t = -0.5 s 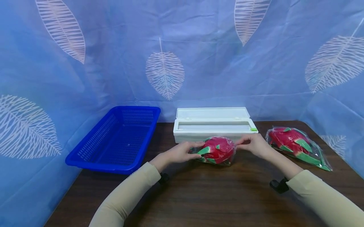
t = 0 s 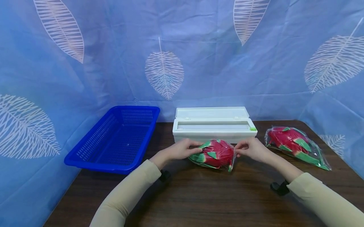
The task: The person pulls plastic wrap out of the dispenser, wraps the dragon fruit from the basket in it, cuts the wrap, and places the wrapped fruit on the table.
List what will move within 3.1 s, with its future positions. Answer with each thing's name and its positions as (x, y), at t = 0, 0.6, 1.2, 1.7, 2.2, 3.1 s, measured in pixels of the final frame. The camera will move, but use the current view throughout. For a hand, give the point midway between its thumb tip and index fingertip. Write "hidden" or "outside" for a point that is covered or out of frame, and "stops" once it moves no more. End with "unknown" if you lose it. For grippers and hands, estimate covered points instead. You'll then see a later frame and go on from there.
left hand: (208, 148) (207, 143) (194, 152) (194, 144) (201, 150) unknown
right hand: (239, 151) (229, 147) stops

